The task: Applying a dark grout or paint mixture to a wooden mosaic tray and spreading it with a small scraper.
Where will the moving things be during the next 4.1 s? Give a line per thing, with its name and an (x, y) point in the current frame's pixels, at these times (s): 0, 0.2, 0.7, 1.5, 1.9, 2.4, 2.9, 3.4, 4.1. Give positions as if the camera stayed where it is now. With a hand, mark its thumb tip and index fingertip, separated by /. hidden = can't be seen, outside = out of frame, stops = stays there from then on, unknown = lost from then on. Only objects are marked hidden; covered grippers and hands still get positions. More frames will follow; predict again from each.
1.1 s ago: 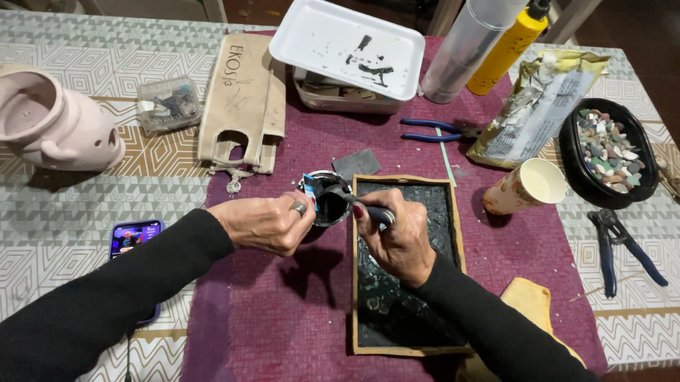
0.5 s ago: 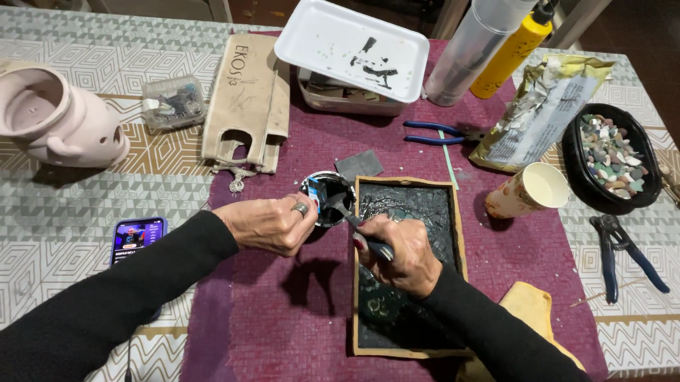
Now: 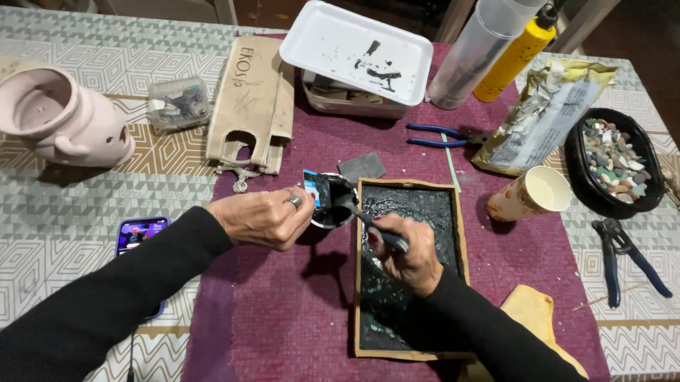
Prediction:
small blue card scraper: (316, 190) (313, 196) (307, 197) (313, 204) (304, 198) (320, 203) (324, 201) (321, 200) (309, 192)
metal utensil with dark handle: (369, 221) (378, 210) (366, 208) (378, 203) (378, 197) (366, 194) (360, 194) stops
left hand: (300, 214)/(303, 199) (295, 221)/(297, 208) (290, 223)/(290, 212) (299, 228)/(301, 218) (288, 227)/(286, 211) (309, 211)/(303, 210) (310, 194)/(306, 203) (295, 197)/(295, 206) (285, 191)/(287, 199)
right hand: (368, 232)/(371, 218) (386, 216)/(390, 210) (369, 217)/(375, 209) (390, 202)/(388, 203) (396, 189)/(393, 198) (375, 183)/(378, 194) (362, 186)/(369, 196) (367, 183)/(373, 192) (371, 191)/(373, 200)

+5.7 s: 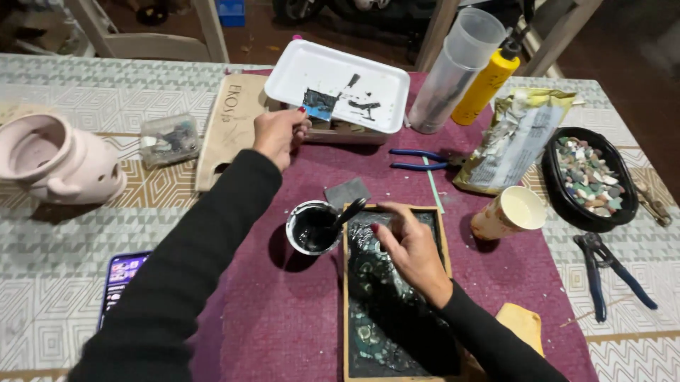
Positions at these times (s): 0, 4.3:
small blue card scraper: (319, 104) (284, 119)
yellow cloth: (521, 329) (539, 311)
left hand: (303, 115)/(301, 114) (414, 330)/(418, 313)
right hand: (376, 230)/(377, 205) (506, 318)/(489, 311)

